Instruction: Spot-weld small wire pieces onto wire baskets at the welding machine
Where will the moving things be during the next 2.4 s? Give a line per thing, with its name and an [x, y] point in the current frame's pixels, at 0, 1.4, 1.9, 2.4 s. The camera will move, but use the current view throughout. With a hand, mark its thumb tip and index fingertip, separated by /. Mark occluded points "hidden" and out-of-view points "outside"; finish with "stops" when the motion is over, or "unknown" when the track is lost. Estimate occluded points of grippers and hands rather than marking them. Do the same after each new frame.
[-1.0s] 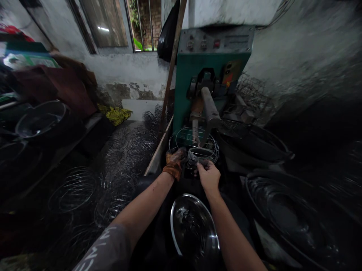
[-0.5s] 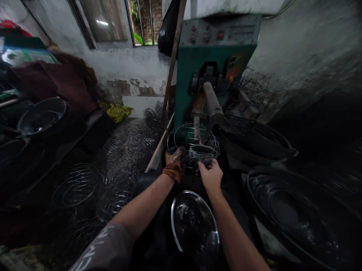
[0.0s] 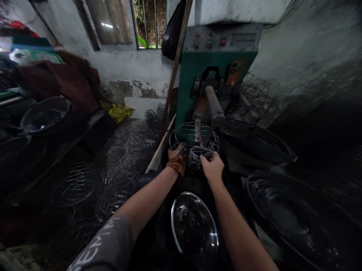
right hand: [201, 155]/[205, 157] [195, 237]/[186, 231] [190, 226]/[186, 223] [202, 225]/[204, 224]

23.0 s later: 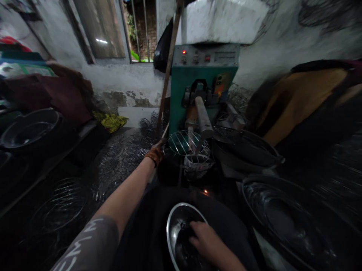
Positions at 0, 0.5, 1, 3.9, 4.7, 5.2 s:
round wire basket: [187, 143] [186, 148] [186, 153] [189, 144] [188, 149] [187, 153]

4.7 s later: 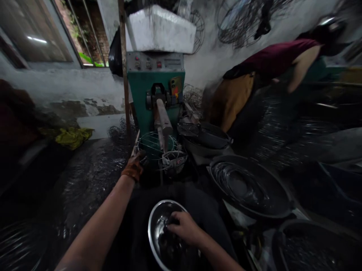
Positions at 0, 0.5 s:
right hand: [171, 227]/[169, 224] [165, 170]/[168, 172]

